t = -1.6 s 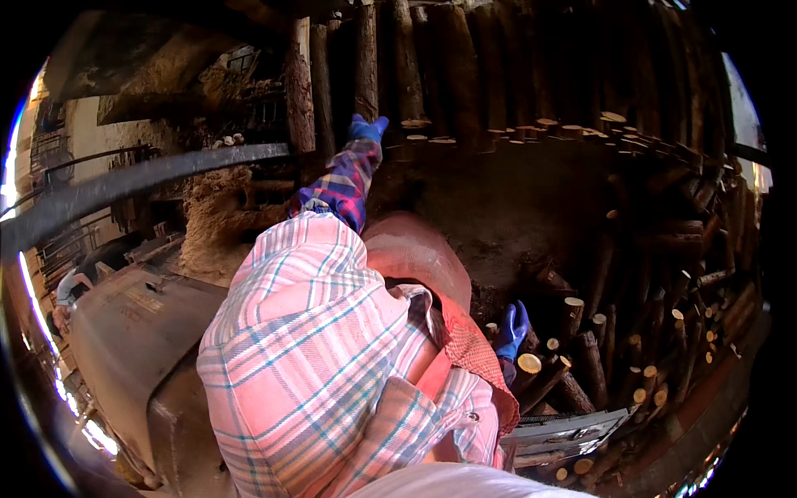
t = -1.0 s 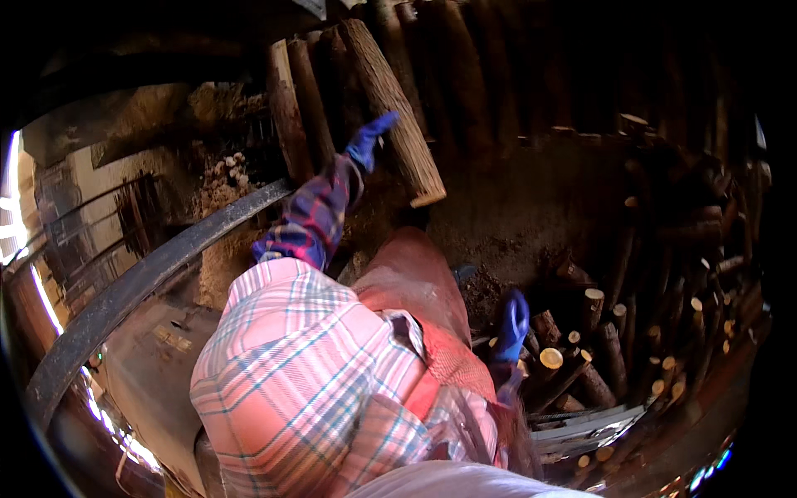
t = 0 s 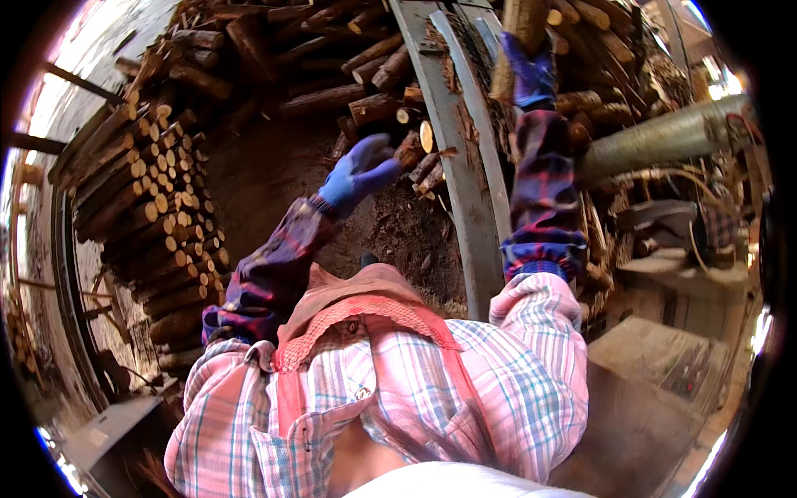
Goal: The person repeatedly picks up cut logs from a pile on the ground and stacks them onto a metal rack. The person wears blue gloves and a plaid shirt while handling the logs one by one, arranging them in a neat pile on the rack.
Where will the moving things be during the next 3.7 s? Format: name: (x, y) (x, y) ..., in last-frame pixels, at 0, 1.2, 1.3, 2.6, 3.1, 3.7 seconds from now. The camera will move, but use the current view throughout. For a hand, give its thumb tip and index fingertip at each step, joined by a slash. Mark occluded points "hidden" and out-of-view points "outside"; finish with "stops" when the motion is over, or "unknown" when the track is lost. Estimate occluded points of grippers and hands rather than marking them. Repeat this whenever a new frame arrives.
rough brown bark log: (522, 31) (378, 134) (378, 134) (378, 134) (378, 134) hidden
slim tan log: hidden (189, 335) (194, 336) (363, 131) (485, 40) hidden
left hand: (394, 163)/(388, 139) (209, 329)/(219, 333) (217, 326)/(223, 336) (299, 256)/(292, 245) (306, 251)/(301, 249) (258, 322)/(262, 328)
right hand: (504, 42)/(528, 31) (321, 253)/(326, 245) (332, 264)/(341, 259) (378, 155)/(383, 144) (482, 62)/(506, 53) (359, 137)/(363, 123)

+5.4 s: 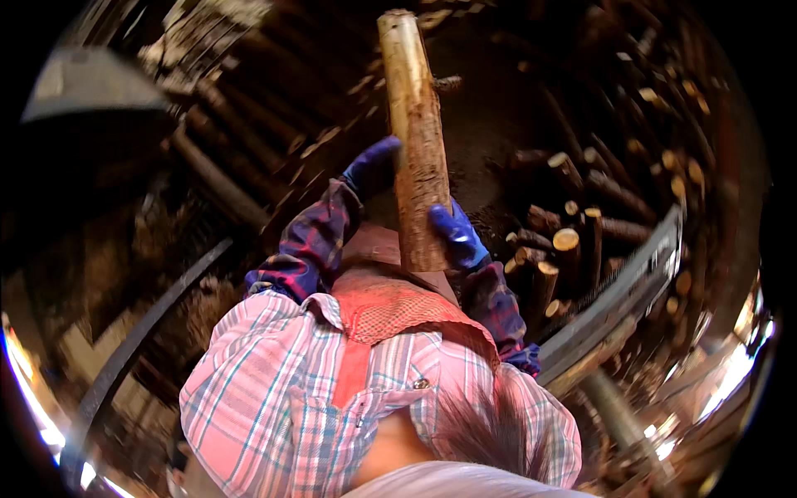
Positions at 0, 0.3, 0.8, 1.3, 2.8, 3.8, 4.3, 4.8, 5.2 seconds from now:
partly peeled pale log: (417, 139) (572, 268) (661, 337) (635, 303) (310, 256) (310, 256) hidden hidden hidden
slim gray-brown log: (218, 178) (218, 178) (218, 178) (218, 178) (190, 28) (519, 196) (162, 85) stops
slim reddish-brown log: (210, 112) (210, 112) (210, 112) (210, 112) (210, 112) (210, 112) (210, 112) (106, 92) (101, 96)
left hand: (394, 134)/(416, 135) (527, 171)/(528, 167) (505, 215)/(509, 174) (278, 143)/(275, 150) (246, 65)/(266, 73) (250, 70)/(254, 73) (190, 100)/(189, 108) (151, 111)/(140, 127) (138, 110)/(139, 113)
right hand: (430, 206)/(427, 189) (458, 238)/(485, 222) (623, 308)/(632, 308) (583, 252)/(599, 253) (232, 99)/(259, 82) (485, 227)/(516, 239) (363, 88)/(383, 84) (248, 163)/(256, 167) (241, 167)/(254, 163)

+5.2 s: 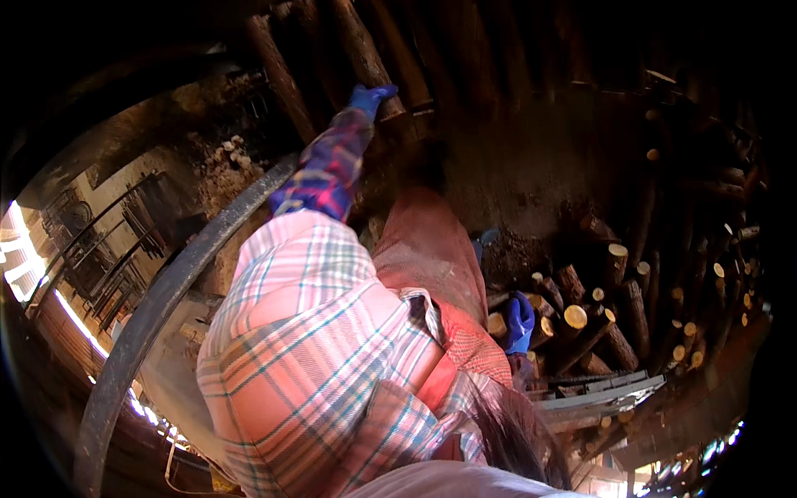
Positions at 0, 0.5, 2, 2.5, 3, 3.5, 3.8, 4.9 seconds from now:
slim reddish-brown log: (365, 56) (604, 215) (614, 396) (614, 396) (614, 396) (614, 396) (614, 396) hidden
thick rough bark log: outside outside outside (444, 7) (438, 14) (559, 91) (648, 271) (619, 401)
left hand: (385, 85)/(377, 81) (534, 227)/(535, 220) (489, 125)/(479, 124) (479, 69)/(474, 64) (458, 12)/(450, 14) (569, 122)/(567, 109) (638, 293)/(642, 272) (544, 189)/(525, 179)
right hand: (514, 301)/(517, 292) (573, 192)/(559, 166) (584, 239)/(594, 234) (517, 128)/(509, 121) (478, 80)/(483, 67) (575, 122)/(563, 102) (616, 283)/(622, 275) (637, 324)/(644, 323)

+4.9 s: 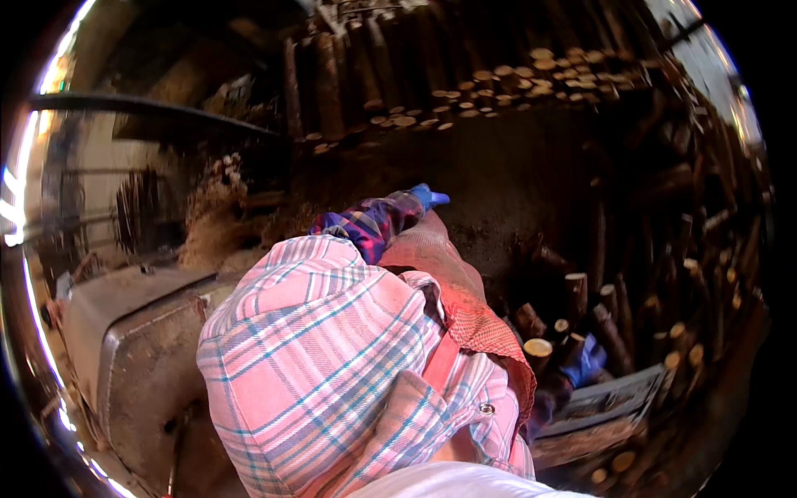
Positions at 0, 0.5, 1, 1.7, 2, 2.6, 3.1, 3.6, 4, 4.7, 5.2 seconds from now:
flaky orange-brown log: (329, 87) (325, 103) (328, 133) (531, 159) (600, 249) (609, 341) (590, 330) stops
dark bark log: hidden hidden hidden hidden hidden hidden hidden hidden (471, 9) (571, 81) (649, 365)
left hand: (445, 198)/(431, 197) (342, 143)/(324, 152) (348, 173)/(323, 171) (466, 199)/(469, 187) (514, 219)/(520, 208) (490, 203)/(486, 189) (456, 148)/(445, 151) (458, 64)/(459, 66) (472, 45)/(470, 46) (550, 100)/(554, 111) (625, 283)/(632, 270)
right hand: (585, 336)/(595, 337) (470, 223)/(477, 221) (481, 273)/(485, 269) (505, 174)/(509, 172) (568, 266)/(576, 272) (577, 347)/(591, 365) (544, 220)/(552, 220) (484, 185)/(484, 189) (461, 214)/(457, 218) (502, 155)/(537, 159) (616, 345)/(622, 355)

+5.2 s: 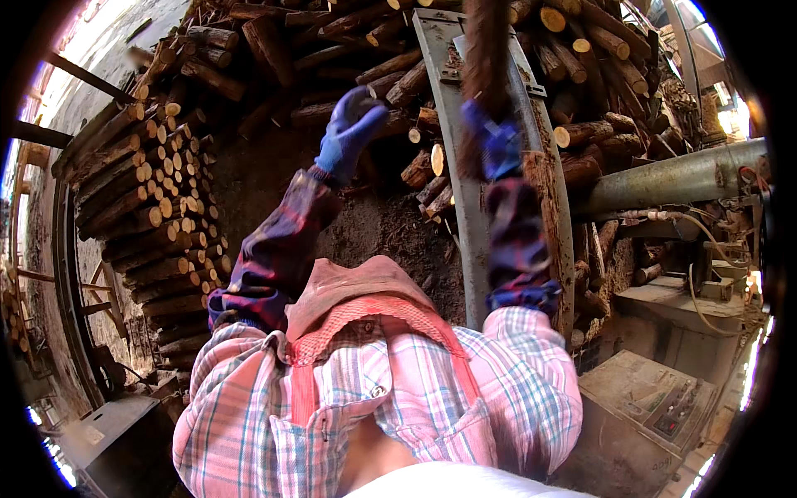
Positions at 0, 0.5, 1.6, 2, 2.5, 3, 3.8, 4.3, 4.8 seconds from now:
dark bark log: (483, 75) (491, 78) (443, 143) (443, 143) (443, 143) hidden hidden hidden hidden
smooth reddish log: hidden hidden (137, 223) (127, 233) (301, 83) (503, 59) (396, 91) stops
mottled pale brown log: hidden hidden hidden hidden hidden hidden (128, 179) (120, 196) (145, 225)
left hand: (381, 115)/(370, 97) (290, 222)/(293, 221) (178, 210)/(183, 211) (203, 249)/(212, 246) (348, 205)/(351, 193) (337, 219)/(330, 209) (151, 183)/(163, 185) (120, 192)/(125, 189) (143, 224)/(150, 220)
right hand: (467, 110)/(482, 93) (508, 128)/(520, 112) (339, 268)/(347, 266) (220, 236)/(223, 233) (349, 158)/(350, 150) (513, 93)/(537, 84) (350, 169)/(359, 158) (324, 211)/(334, 207) (276, 194)/(280, 186)

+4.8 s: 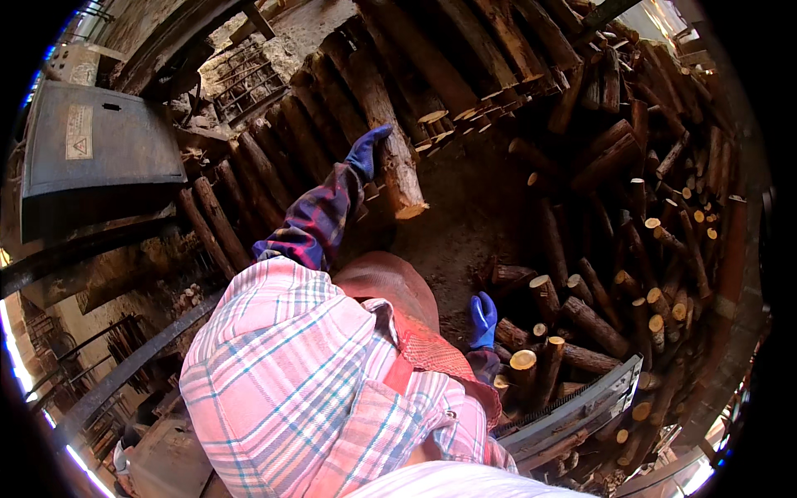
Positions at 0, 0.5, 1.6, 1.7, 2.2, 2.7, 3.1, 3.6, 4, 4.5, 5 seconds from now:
mottled pale brown log: (386, 131) (377, 139) (530, 334) (560, 371) (585, 405) (581, 424) (507, 469) (507, 469) (507, 469) hidden hidden
slim dark brown log: hidden hidden hidden hidden hidden hidden (317, 116) (352, 176) (487, 346) (599, 439) (603, 409)
left hand: (386, 128)/(393, 130) (384, 134)/(394, 137) (509, 338)/(508, 334) (535, 386)/(540, 374) (521, 384)/(528, 359) (373, 236)/(373, 243) (339, 129)/(337, 134) (363, 190)/(374, 198) (475, 359)/(476, 369) (514, 434)/(528, 412) (447, 339)/(438, 311)
right hand: (473, 301)/(479, 292) (465, 306)/(470, 300) (488, 373)/(507, 352) (520, 390)/(538, 384) (546, 427)/(565, 432) (562, 422)/(577, 427) (503, 368)/(522, 367) (457, 325)/(456, 318) (483, 341)/(473, 334) (583, 441)/(596, 435) (568, 428)/(584, 429)

